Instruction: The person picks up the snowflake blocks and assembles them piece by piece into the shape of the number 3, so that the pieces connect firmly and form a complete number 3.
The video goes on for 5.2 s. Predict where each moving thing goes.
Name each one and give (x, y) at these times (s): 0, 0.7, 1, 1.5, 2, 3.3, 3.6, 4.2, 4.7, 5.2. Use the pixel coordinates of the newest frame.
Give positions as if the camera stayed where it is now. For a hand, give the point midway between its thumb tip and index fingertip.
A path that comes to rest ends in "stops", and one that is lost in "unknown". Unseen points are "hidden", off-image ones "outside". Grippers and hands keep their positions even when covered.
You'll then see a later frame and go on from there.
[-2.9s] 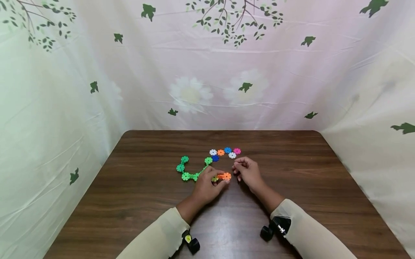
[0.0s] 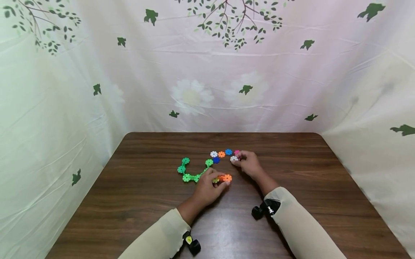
white snowflake block: (234, 159) (234, 167) (233, 170) (233, 171) (232, 173) (231, 175) stops
right hand: (238, 162) (238, 169) (237, 172) (236, 173) (236, 176) (234, 177) (232, 179) (236, 174) (237, 164) (239, 157)

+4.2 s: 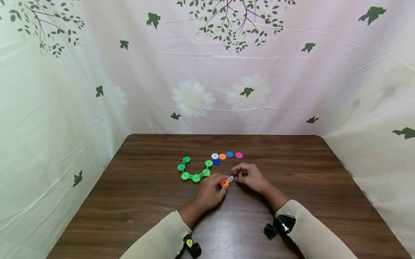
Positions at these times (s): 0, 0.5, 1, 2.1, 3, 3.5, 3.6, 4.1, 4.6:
pink snowflake block: (239, 155) (239, 155) (238, 156) (239, 156) (242, 157) (240, 162) (240, 163) (237, 168) (234, 176)
right hand: (237, 177) (238, 167) (240, 159) (242, 157) (243, 158) (241, 162) (241, 163) (239, 170) (236, 178)

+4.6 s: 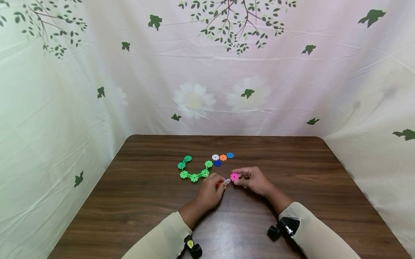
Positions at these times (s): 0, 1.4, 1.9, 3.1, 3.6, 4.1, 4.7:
pink snowflake block: (235, 177) (233, 180) (233, 180) (227, 180) stops
right hand: (237, 179) (234, 182) (234, 183) (232, 181) (235, 174) (234, 171) (234, 164)

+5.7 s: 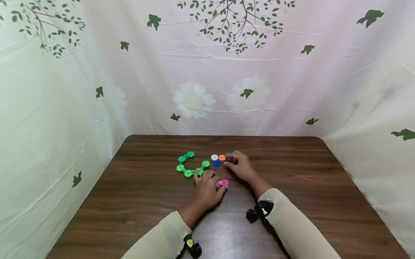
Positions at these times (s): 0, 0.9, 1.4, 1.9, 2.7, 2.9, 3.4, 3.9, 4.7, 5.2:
orange snowflake block: (222, 157) (222, 159) (223, 161) (226, 164) (228, 167) (228, 169) (227, 173) stops
right hand: (229, 161) (226, 163) (226, 162) (229, 165) (232, 168) (232, 170) (230, 175) stops

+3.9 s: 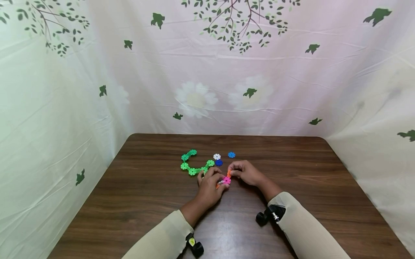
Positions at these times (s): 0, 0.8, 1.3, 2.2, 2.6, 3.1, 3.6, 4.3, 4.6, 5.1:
orange snowflake block: (230, 173) (229, 174) (229, 175) (230, 175) (230, 177) (229, 178) (228, 179) stops
right hand: (233, 175) (232, 176) (233, 177) (233, 177) (236, 171) (235, 165) (235, 159) stops

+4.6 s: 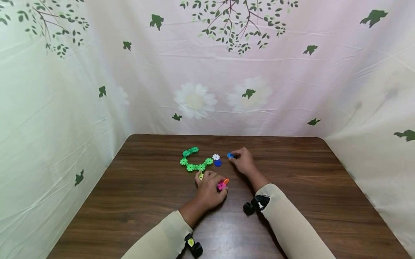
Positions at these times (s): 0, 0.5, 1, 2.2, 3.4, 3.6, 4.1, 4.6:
light blue snowflake block: (230, 155) (230, 157) (233, 158) (230, 171) (229, 175) stops
right hand: (233, 157) (234, 158) (235, 157) (233, 172) (231, 178) stops

